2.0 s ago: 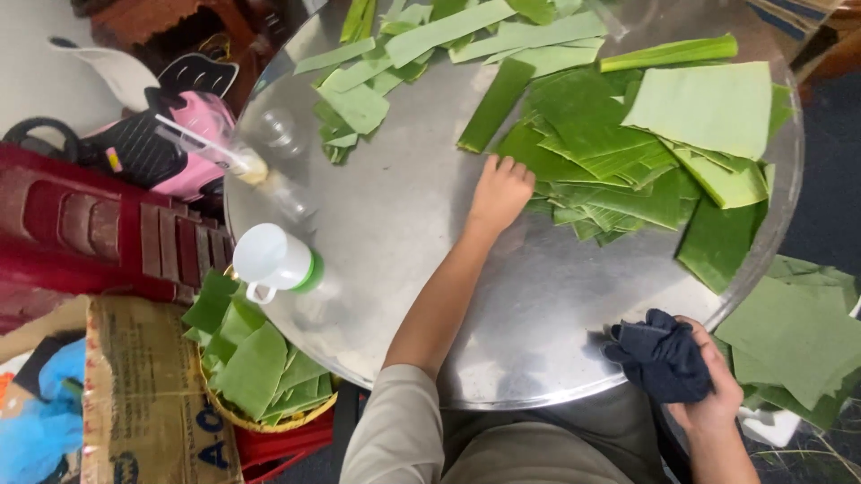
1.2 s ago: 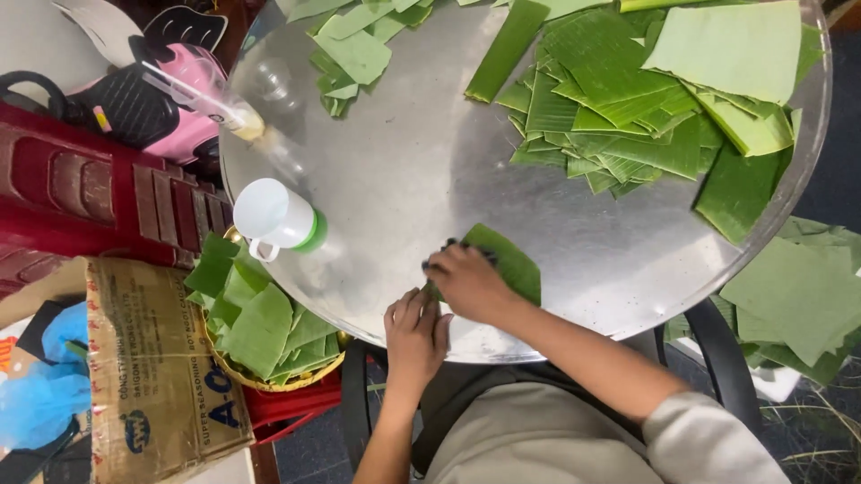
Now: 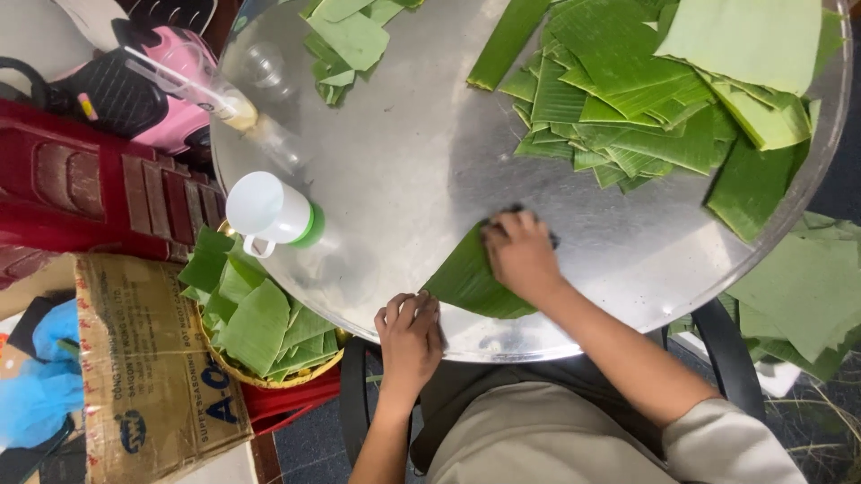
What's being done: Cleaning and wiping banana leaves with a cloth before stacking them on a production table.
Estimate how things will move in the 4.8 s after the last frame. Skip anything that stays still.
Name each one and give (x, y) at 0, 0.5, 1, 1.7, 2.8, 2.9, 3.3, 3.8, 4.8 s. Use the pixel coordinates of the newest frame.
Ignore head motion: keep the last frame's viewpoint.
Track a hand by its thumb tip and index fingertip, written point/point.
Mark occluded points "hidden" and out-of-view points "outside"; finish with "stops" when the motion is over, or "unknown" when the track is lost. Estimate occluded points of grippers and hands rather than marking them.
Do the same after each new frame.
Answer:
dark navy cloth: (525, 226) (553, 234) (607, 278) (642, 288) (434, 247) (438, 249) (435, 245) (446, 266) (451, 238)
small tapered banana leaf piece: (482, 276) (486, 277) (491, 277) (508, 278) (452, 279) (453, 278) (450, 280) (440, 275) (438, 285)
left hand: (433, 317)/(438, 305) (434, 317)/(438, 308) (478, 322)/(461, 306) (497, 291)/(504, 290) (409, 300)/(395, 283) (409, 300)/(393, 283) (395, 303)/(393, 283) (404, 295)/(393, 283) (404, 297)/(396, 283)
right hand: (487, 257)/(485, 252) (520, 264)/(516, 254) (594, 284)/(589, 272) (628, 281)/(629, 269) (422, 288)/(401, 285) (422, 287)/(399, 278) (423, 286)/(403, 287) (442, 308)/(432, 316) (426, 275)/(411, 259)

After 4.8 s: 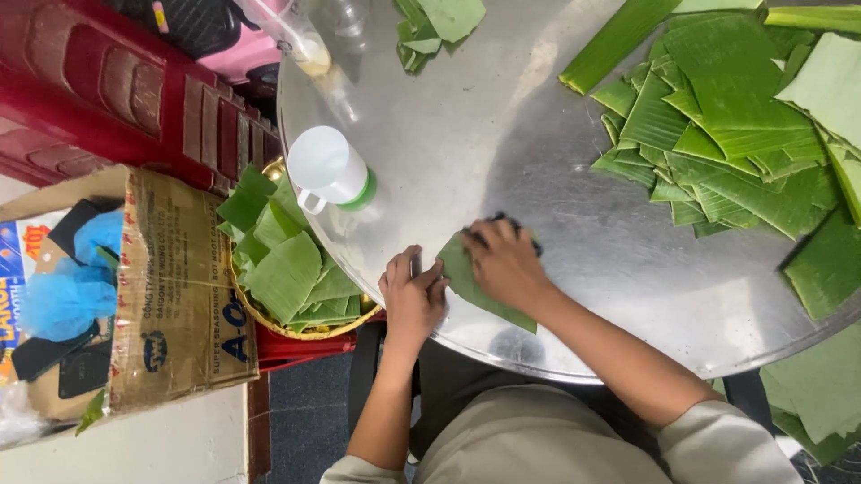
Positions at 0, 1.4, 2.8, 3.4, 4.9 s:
dark navy cloth: (509, 235) (502, 261) (545, 232) (576, 261) (610, 336)
small tapered banana leaf piece: (484, 280) (494, 272) (491, 276) (497, 275) (502, 254)
left hand: (447, 284)/(442, 267) (429, 285)/(446, 271) (457, 288)/(444, 261) (464, 285)/(456, 253) (466, 211)/(479, 196)
right hand: (475, 267)/(462, 247) (487, 296)/(467, 287) (511, 270)/(496, 249) (541, 288)/(529, 259) (598, 352)/(572, 345)

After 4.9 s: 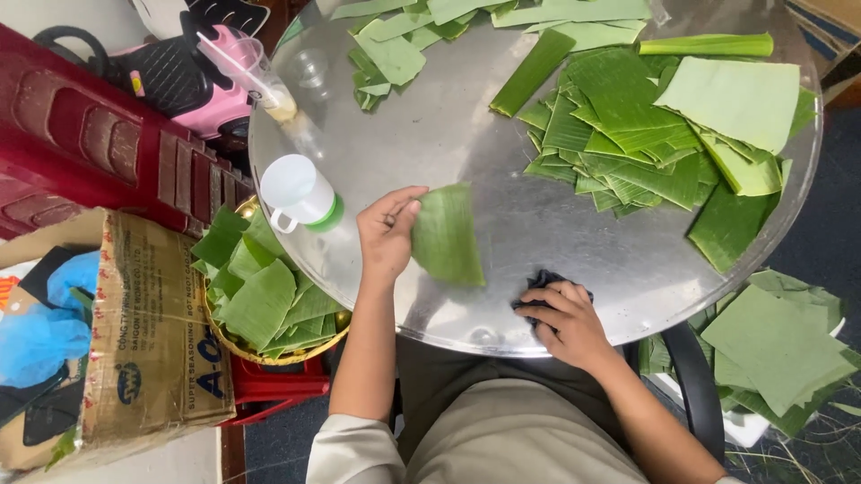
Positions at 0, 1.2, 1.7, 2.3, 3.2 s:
small tapered banana leaf piece: (447, 235) (239, 312) (297, 316) (279, 283) (263, 289)
left hand: (413, 202)/(421, 187) (238, 312)/(219, 311) (289, 317)/(285, 308) (287, 269)/(236, 265) (359, 301)/(333, 266)

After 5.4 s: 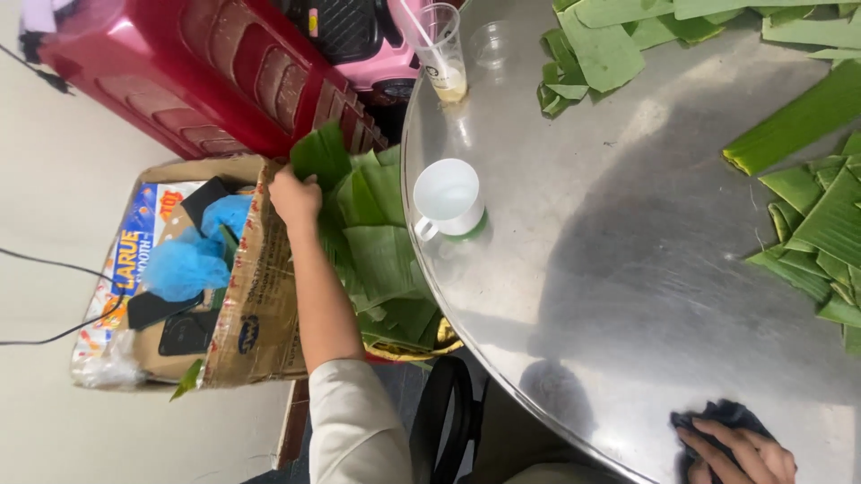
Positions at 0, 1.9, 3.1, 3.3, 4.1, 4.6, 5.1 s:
dark navy cloth: (720, 433) hidden (749, 451) (742, 447) (752, 470) outside (634, 315)
rectangular banana leaf piece: hidden hidden (823, 217) (824, 211) (818, 222) (688, 353) (697, 357)
dark green banana leaf piece: (320, 155) (394, 283) stops
left hand: (313, 180)/(304, 173) (371, 216)/(357, 207) (752, 264)/(816, 222) (778, 237)/(800, 225) (765, 251)/(775, 240) (610, 412)/(613, 385) (589, 365)/(594, 298)

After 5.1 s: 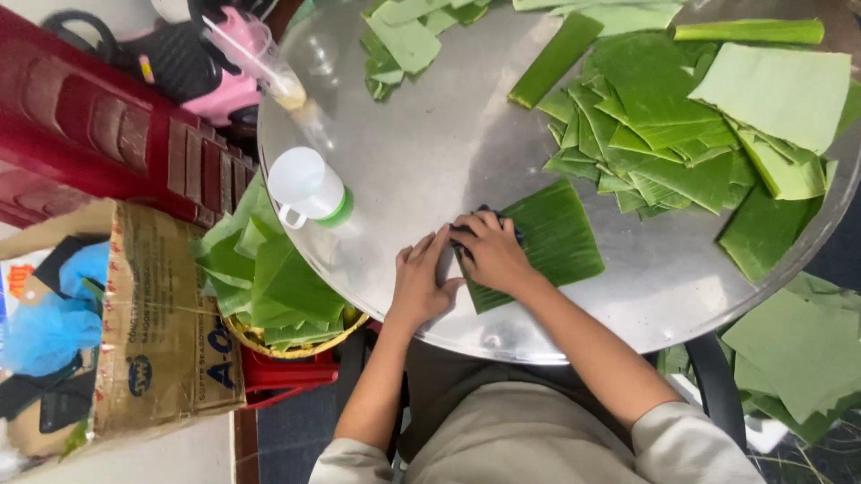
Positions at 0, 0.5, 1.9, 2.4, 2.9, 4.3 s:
dark navy cloth: (484, 231) (480, 240) (486, 272) (516, 259) (485, 281) (557, 290)
rectangular banana leaf piece: (533, 245) (535, 237) (523, 243) (489, 281) (523, 251) (497, 257)
left hand: (462, 284)/(446, 224) (443, 265)/(445, 223) (477, 311)/(446, 257) (477, 313)/(448, 259) (469, 316)/(444, 260) (421, 252)/(425, 244)
right hand: (466, 251)/(452, 237) (471, 260)/(460, 254) (479, 289)/(469, 271) (492, 275)/(486, 262) (469, 298)/(463, 287) (568, 276)/(560, 246)

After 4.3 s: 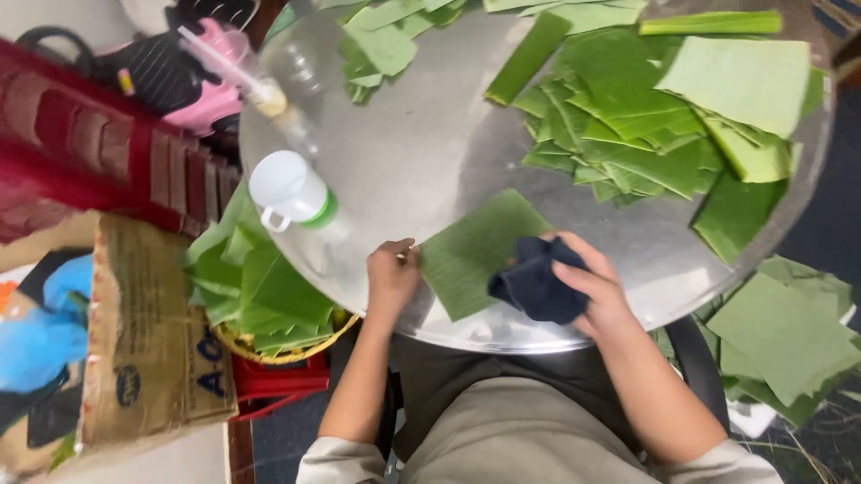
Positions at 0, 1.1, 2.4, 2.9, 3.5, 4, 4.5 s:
dark navy cloth: (541, 280) (433, 249) (526, 215) (457, 233) (457, 264) (554, 246) (501, 235)
rectangular banana leaf piece: (484, 251) (508, 248) (488, 267) (513, 253) (509, 262) (486, 262) (497, 269)
left hand: (409, 248)/(413, 241) (408, 277)/(414, 260) (441, 293)/(420, 255) (443, 294)/(422, 255) (435, 297)/(420, 254) stops
right hand: (551, 265)/(543, 237) (433, 283)/(418, 250) (507, 225)/(504, 216) (445, 257)/(443, 238) (450, 296)/(437, 277) (535, 262)/(529, 241) (484, 253)/(479, 234)

